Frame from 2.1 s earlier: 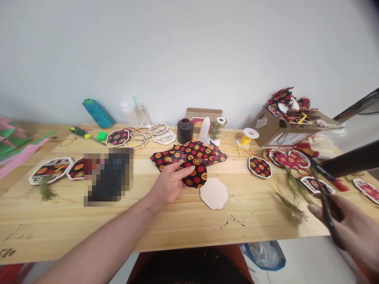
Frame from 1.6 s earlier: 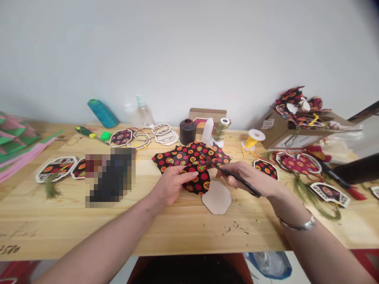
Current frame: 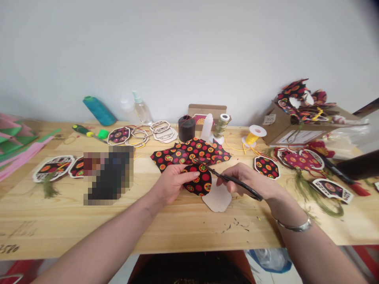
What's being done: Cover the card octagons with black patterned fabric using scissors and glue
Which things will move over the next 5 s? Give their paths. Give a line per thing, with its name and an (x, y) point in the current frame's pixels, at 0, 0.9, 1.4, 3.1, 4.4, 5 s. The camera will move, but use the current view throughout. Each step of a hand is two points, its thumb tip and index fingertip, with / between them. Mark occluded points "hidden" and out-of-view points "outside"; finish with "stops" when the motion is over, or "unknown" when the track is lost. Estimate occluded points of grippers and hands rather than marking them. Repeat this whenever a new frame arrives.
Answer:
black scissors: (230, 179) (231, 178) (230, 174) (309, 204) (318, 207) (318, 207)
large black patterned fabric sheet: (189, 151) (189, 151) (189, 151) (189, 151) (179, 158) (198, 133)
black patterned fabric octagon: (198, 179) (198, 177) (199, 173) (199, 178) (199, 222) (200, 222)
left hand: (203, 174)/(204, 172) (201, 174)/(203, 171) (195, 175)/(193, 171) (195, 171)/(196, 166) (200, 217)/(211, 219) (198, 216)/(212, 220)
right hand: (224, 189)/(224, 193) (221, 186)/(224, 191) (223, 181)/(225, 187) (299, 193)/(302, 199) (202, 143)/(198, 145) (218, 114)/(212, 113)

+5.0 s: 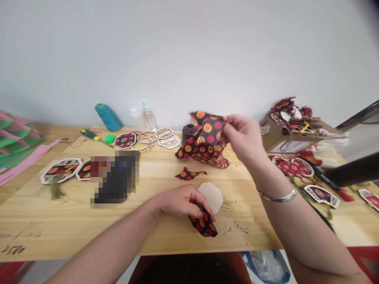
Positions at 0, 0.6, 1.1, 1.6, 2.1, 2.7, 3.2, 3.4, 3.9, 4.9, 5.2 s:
large black patterned fabric sheet: (204, 140) (237, 127) (180, 167) (196, 152) (175, 160) stops
black patterned fabric octagon: (204, 222) (205, 216) (203, 223) (206, 214) (206, 214) (208, 196) (215, 201) (224, 189) (211, 216) (229, 188) (220, 196)
plain card octagon: (211, 197) (211, 197) (211, 197) (211, 197) (211, 197) (211, 197) (211, 197) (211, 197) (210, 196) (228, 170) (221, 176)
left hand: (202, 217)/(215, 220) (206, 213)/(217, 211) (204, 220)/(215, 221) (211, 206)/(218, 208) (212, 206)/(220, 207) (197, 170)/(199, 176) (203, 183)/(206, 187) (191, 166)/(196, 165) (197, 172)/(200, 170) (205, 177)/(206, 176) (218, 198)/(208, 176)
right hand: (221, 124)/(216, 124) (251, 99)/(240, 108) (187, 176)/(184, 165) (212, 146)/(197, 136) (208, 155)/(208, 164) (210, 189)/(216, 195) (220, 198)/(227, 200) (225, 187)/(226, 188) (214, 207)/(211, 189) (230, 181)/(228, 176) (221, 187)/(219, 180)

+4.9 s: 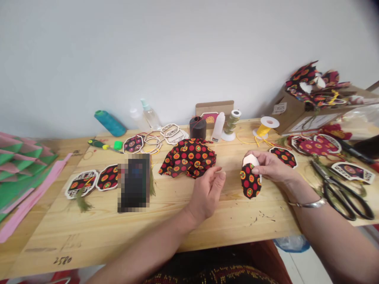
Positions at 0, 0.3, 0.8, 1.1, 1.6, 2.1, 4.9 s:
large black patterned fabric sheet: (188, 159) (188, 159) (188, 159) (188, 159) (188, 159) (188, 159) (192, 146)
black patterned fabric octagon: (250, 181) (243, 189) (230, 179) (233, 183) (236, 190) (233, 188) (238, 186)
plain card octagon: (251, 164) (244, 171) (232, 164) (231, 167) (231, 174) hidden (245, 182)
left hand: (224, 173)/(223, 170) (241, 192)/(225, 169) (227, 177)/(223, 176) (228, 180)/(224, 180) (231, 188)/(226, 190) (221, 194)/(221, 195) unknown
right hand: (251, 174)/(247, 167) (242, 181)/(238, 173) (231, 173)/(232, 159) (229, 174)/(230, 172) (229, 177)/(226, 177) (232, 176)/(231, 179) (221, 143)/(210, 147)

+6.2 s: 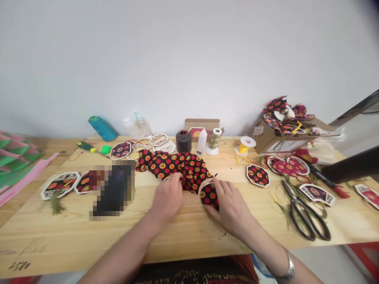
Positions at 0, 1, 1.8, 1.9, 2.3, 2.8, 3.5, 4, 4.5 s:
large black patterned fabric sheet: (181, 168) (218, 198) (218, 198) (197, 192) (190, 175) (247, 136) (291, 106) stops
black patterned fabric octagon: (210, 196) (250, 172) (212, 163) (214, 166) (214, 166) (214, 166) (214, 166) (215, 168) (205, 175)
black patterned fabric octagon: (143, 162) (143, 162) (161, 162) (162, 162) (164, 162) (190, 183) (207, 186) (189, 177) (176, 160)
plain card octagon: (205, 188) (259, 166) (224, 163) (220, 163) (220, 163) (220, 163) (220, 163) (215, 163) hidden
left hand: (178, 180)/(183, 178) (198, 206)/(210, 200) (158, 164)/(159, 163) (160, 164)/(160, 162) (164, 163)/(164, 163) (184, 182)/(191, 181) (203, 174)/(205, 185) (188, 177)/(189, 172) (195, 181)/(195, 167)
right hand: (209, 200)/(210, 178) (249, 168)/(256, 162) (209, 173)/(211, 156) (200, 193)/(202, 173) (210, 166)/(208, 168) unknown

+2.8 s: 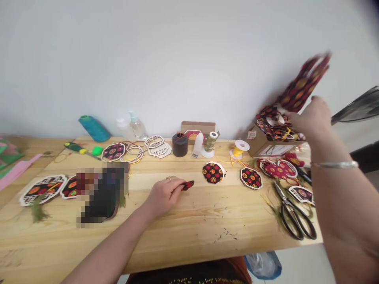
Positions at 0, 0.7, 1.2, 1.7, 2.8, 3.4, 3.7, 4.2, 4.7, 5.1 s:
large black patterned fabric sheet: (245, 140) (284, 113) stops
black patterned fabric octagon: (213, 173) (213, 173) (211, 170) (202, 178) (205, 183) (203, 229) (224, 172) (190, 221) (177, 279) (205, 182)
black patterned fabric octagon: (187, 185) (204, 189) (186, 179) (175, 163) stops
plain card octagon: (217, 168) (217, 168) (211, 166) hidden (185, 168) stops
left hand: (181, 185)/(187, 184) (200, 177)/(201, 188) (184, 180)/(185, 174) (192, 183)/(192, 170) (180, 169)/(180, 166) (180, 168)/(178, 165) (180, 168)/(179, 165) (180, 168)/(179, 166) (181, 169)/(182, 165) (184, 171)/(183, 162)

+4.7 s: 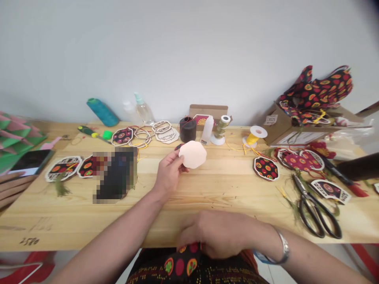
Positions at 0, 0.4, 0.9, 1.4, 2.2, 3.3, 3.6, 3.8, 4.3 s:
black patterned fabric octagon: (182, 262) (213, 170) (214, 168) (224, 158) (222, 160) stops
plain card octagon: (192, 155) (193, 153) (196, 156) (201, 162) (205, 190) stops
translucent white glue bottle: (207, 129) (207, 129) (207, 129) (207, 129) (207, 129) (213, 130) (209, 157) (202, 156) (220, 162)
left hand: (188, 155)/(189, 151) (191, 157)/(190, 148) (192, 159)/(190, 151) (197, 164)/(196, 157) (205, 179)/(203, 166) (210, 194)/(209, 162) (210, 180)/(204, 158) (207, 174)/(205, 164) (215, 189)/(210, 173)
right hand: (197, 233)/(184, 243) (227, 173)/(217, 163) (218, 163)/(217, 163) (232, 149)/(227, 149) (215, 150)/(215, 147) (210, 135)/(212, 133) (208, 161)/(206, 158) (214, 160)/(207, 150) (223, 173)/(208, 170)

